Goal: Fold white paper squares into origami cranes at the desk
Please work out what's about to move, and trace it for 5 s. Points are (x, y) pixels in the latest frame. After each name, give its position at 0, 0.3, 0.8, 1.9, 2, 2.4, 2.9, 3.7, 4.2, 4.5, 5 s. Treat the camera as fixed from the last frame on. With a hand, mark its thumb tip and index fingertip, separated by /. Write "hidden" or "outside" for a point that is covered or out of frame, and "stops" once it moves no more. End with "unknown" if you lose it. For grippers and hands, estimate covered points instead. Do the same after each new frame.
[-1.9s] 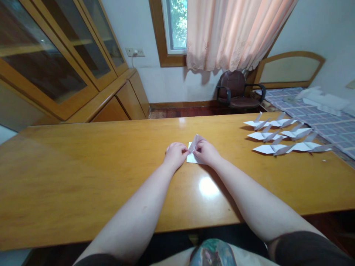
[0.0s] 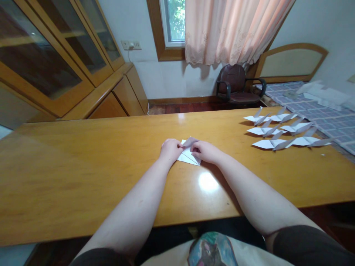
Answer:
right hand: (193, 154)/(192, 154) (192, 156)/(192, 153) (189, 157)/(192, 155) (191, 159)/(195, 157) (191, 161)/(194, 157) (193, 160)/(194, 157) (193, 150)/(193, 152) (187, 157)/(193, 154) (189, 158)/(192, 155) (192, 161)/(193, 156) (194, 164)/(193, 158)

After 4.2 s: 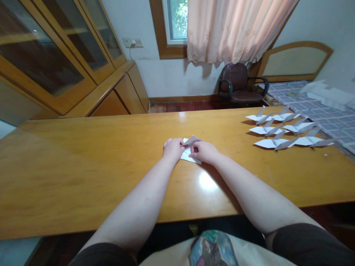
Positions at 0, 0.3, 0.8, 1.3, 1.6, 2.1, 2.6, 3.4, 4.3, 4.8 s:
right hand: (190, 156)/(194, 154) (194, 160)/(195, 155) (196, 162)/(195, 156) (197, 161)/(194, 156) (198, 162)/(195, 157) (200, 163)/(195, 157) (199, 163)/(196, 157) (200, 165)/(197, 157) (199, 165)/(197, 157) (192, 156)/(197, 156)

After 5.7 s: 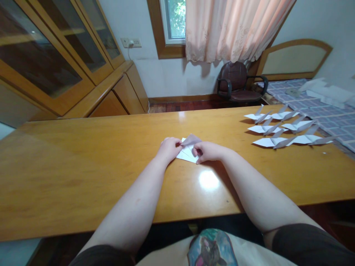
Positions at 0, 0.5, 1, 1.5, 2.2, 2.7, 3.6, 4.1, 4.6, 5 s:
partly folded white origami paper: (189, 149) (193, 152) (195, 157) (194, 157) (196, 158) (196, 161) (196, 162) (198, 165) stops
left hand: (183, 147)/(183, 147) (188, 150)/(185, 152) (190, 150)/(187, 155) (190, 155)/(189, 146) (190, 155)/(192, 149) (192, 147)/(192, 150) (191, 144)/(190, 150) (192, 146)/(192, 148) stops
right hand: (198, 165)/(197, 157) (193, 144)/(195, 141) (192, 146)/(196, 147) (194, 142)/(196, 144) (197, 139)/(200, 140) (194, 142)/(198, 145) (193, 142)/(195, 145) (193, 145)/(196, 144) stops

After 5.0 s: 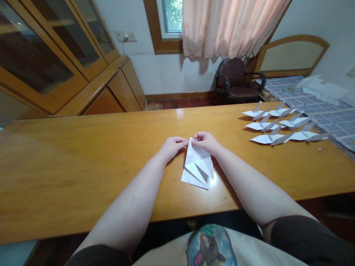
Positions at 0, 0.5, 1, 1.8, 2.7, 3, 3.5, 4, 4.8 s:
partly folded white origami paper: (197, 164) (195, 164) (194, 164) (193, 161) (192, 162) (193, 159) (193, 156) stops
right hand: (190, 143)/(194, 142) (190, 142)/(194, 142) (190, 142)/(191, 144) (188, 150)/(193, 149) (188, 152)/(194, 151) (190, 148)/(193, 149) stops

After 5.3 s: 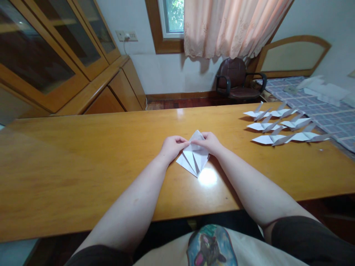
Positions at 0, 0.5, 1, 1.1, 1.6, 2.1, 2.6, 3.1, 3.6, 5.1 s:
partly folded white origami paper: (194, 154) (191, 151) (190, 151) (189, 151) (188, 150) (188, 149) (187, 149) (186, 150) (185, 150) (189, 156)
right hand: (192, 142)/(196, 144) (193, 144)/(196, 144) (192, 145)/(193, 146) (192, 144)/(194, 145) (193, 141)/(196, 145) (193, 145)/(194, 147) (189, 144)/(190, 147) (190, 148)/(188, 145) (192, 154)/(194, 150) (191, 147)/(198, 150)

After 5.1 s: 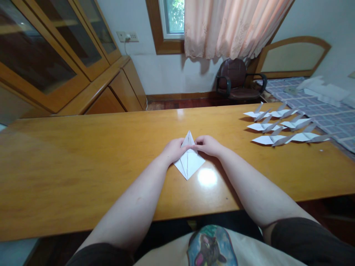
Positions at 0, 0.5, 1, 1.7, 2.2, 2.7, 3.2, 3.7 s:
partly folded white origami paper: (189, 157) (189, 157) (188, 156) (189, 155) (189, 152) (178, 145) (180, 141) (183, 141)
left hand: (191, 146)/(189, 146) (188, 152)/(186, 147) (201, 170)/(192, 150) (199, 169)/(188, 157) (198, 163)/(192, 149) (184, 149)/(184, 140) (180, 143)/(183, 141) (183, 146)/(186, 141)
right hand: (192, 147)/(198, 150) (192, 148)/(197, 147) (191, 146)/(190, 145) (191, 144)/(188, 135) (194, 141)/(192, 134) (193, 147)/(190, 141) (191, 150)/(190, 151) (193, 144)/(189, 139)

